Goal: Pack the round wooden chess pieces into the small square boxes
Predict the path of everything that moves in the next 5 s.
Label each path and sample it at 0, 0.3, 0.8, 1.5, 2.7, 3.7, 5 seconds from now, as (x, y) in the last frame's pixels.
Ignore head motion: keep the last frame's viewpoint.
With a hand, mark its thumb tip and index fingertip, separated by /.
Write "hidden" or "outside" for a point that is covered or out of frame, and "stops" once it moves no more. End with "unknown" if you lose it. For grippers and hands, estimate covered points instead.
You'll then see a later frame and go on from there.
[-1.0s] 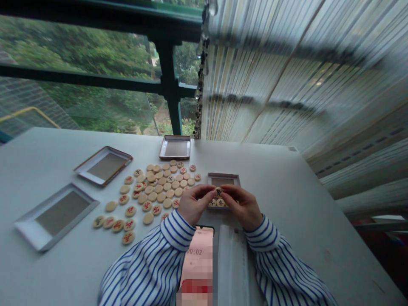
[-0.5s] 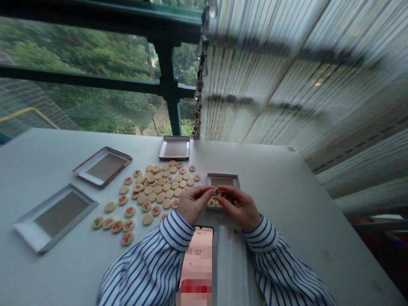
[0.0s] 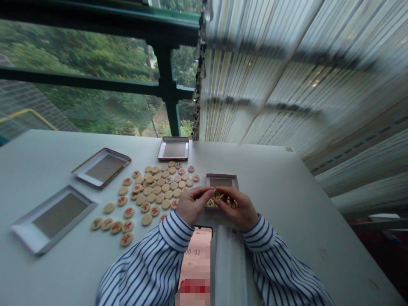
round wooden chess piece with black character: (216, 194) (219, 191) (236, 183) (236, 180) (232, 186) stops
left hand: (213, 192)/(215, 189) (211, 191)/(212, 189) (207, 192)/(210, 189) (205, 193)/(209, 188) stops
right hand: (217, 201)/(215, 189) (222, 198)/(220, 187) (237, 189)/(236, 179) (238, 184)/(236, 180) (233, 188)/(231, 186) stops

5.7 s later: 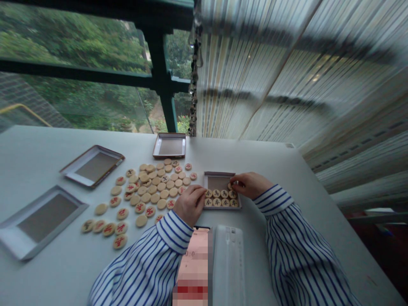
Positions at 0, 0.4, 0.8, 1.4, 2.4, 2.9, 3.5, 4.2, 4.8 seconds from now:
round wooden chess piece with red character: hidden hidden hidden hidden hidden hidden hidden (126, 188) (116, 185)
left hand: (204, 194)/(209, 191) (204, 194)/(209, 191) (204, 194)/(208, 191) (203, 193)/(208, 190) (170, 217)/(175, 211) (110, 211)/(113, 202) (121, 185)/(124, 178) (100, 188)/(106, 180) (81, 191)/(89, 182)
right hand: (234, 186)/(230, 185) (235, 186)/(230, 184) (234, 186)/(230, 184) (237, 174)/(234, 173) (226, 181)/(222, 179) (205, 189)/(201, 186) (191, 194)/(190, 192) (131, 192)/(131, 190) (119, 189)/(123, 188)

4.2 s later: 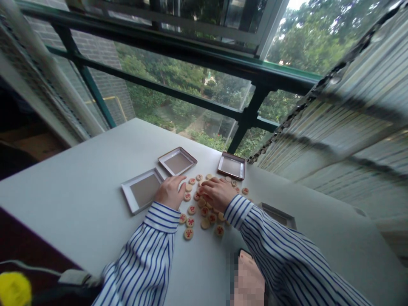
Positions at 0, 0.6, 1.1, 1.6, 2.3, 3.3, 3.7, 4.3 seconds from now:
round wooden chess piece with red character: (200, 190) (192, 184) (180, 191) hidden hidden hidden hidden hidden
round wooden chess piece with red character: hidden hidden hidden (205, 182) (199, 183) (186, 198) (184, 205) (184, 206)
left hand: (184, 183)/(187, 178) (173, 180)/(177, 174) (168, 178)/(173, 172) (179, 180)/(184, 176) (193, 186)/(196, 180) (188, 199)/(188, 193) (185, 205)/(187, 199) (186, 207)/(187, 202)
right hand: (204, 195)/(202, 193) (195, 188)/(196, 188) (181, 192)/(182, 192) (207, 184)/(204, 181) (201, 182)/(202, 182) (200, 187)/(201, 188) (215, 184)/(213, 185) (213, 191)/(212, 187)

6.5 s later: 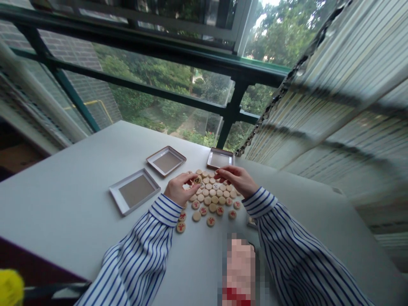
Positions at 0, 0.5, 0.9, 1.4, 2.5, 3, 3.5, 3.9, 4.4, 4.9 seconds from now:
round wooden chess piece with black character: (194, 181) (205, 186) (233, 203) (252, 211) (266, 203) (263, 205) (262, 204) (279, 202) (277, 205) (270, 207)
left hand: (199, 184)/(199, 177) (208, 191)/(204, 180) (233, 208)/(230, 199) (252, 215)/(247, 206) (261, 209)/(257, 204) (258, 203)/(257, 201) (259, 205)/(256, 201) (258, 216)/(258, 207) (256, 223)/(257, 212) (255, 224)/(257, 213)
right hand: (218, 171)/(215, 174) (239, 176)/(233, 178) (259, 187)/(251, 187) (282, 196)/(271, 193) (269, 207)/(263, 203) (263, 213)/(258, 205) (260, 212)/(257, 205) (276, 206)/(271, 201) (275, 209)/(272, 205) (268, 209)/(267, 206)

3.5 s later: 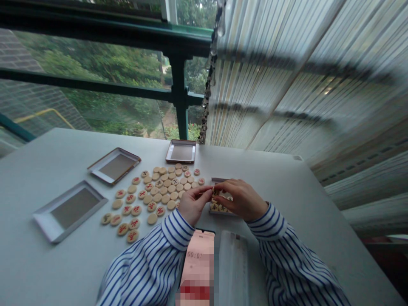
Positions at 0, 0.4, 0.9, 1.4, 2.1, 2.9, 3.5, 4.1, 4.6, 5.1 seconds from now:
round wooden chess piece with black character: (214, 190) (232, 183) (234, 186) (229, 190) (229, 191) (229, 191) (225, 195) stops
left hand: (214, 191)/(214, 188) (216, 202)/(217, 193) (217, 209)/(218, 197) (216, 210)/(218, 198) (217, 209)/(218, 199) (217, 209)/(218, 199) (216, 207)/(216, 196) (151, 175)/(152, 169) (147, 181)/(148, 173) (150, 183)/(151, 173)
right hand: (215, 198)/(214, 191) (233, 188)/(229, 183) (235, 190)/(234, 186) (230, 192)/(231, 189) (229, 192)/(230, 190) (231, 194)/(230, 192) (237, 185)/(236, 186) (220, 186)/(217, 185) (175, 180)/(176, 176) (161, 173)/(164, 171)

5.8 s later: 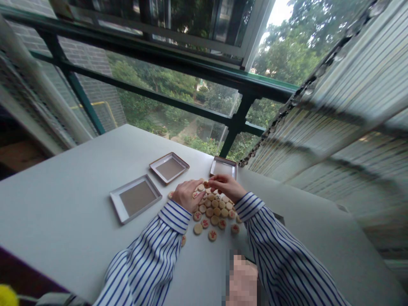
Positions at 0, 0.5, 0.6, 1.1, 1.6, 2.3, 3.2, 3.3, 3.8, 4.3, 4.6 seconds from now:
round wooden chess piece with red character: (207, 184) (192, 184) (187, 183) (193, 183) (196, 176) stops
left hand: (204, 191)/(204, 182) (193, 186)/(193, 181) (189, 185)/(189, 179) (194, 186)/(194, 180) (185, 184)/(183, 176) (189, 197)/(192, 192) (195, 208)/(197, 205) (196, 209)/(197, 206) (198, 210)/(200, 207) (197, 202)/(198, 196) (198, 199)/(197, 193)
right hand: (208, 182)/(209, 184) (205, 182)/(204, 185) (207, 182)/(206, 184) (193, 182)/(194, 183) (196, 174)/(195, 173) (200, 176)/(200, 172) (211, 203)/(205, 200) (211, 203)/(206, 200) (207, 208)/(202, 205) (210, 206)/(204, 203) (210, 206)/(205, 202)

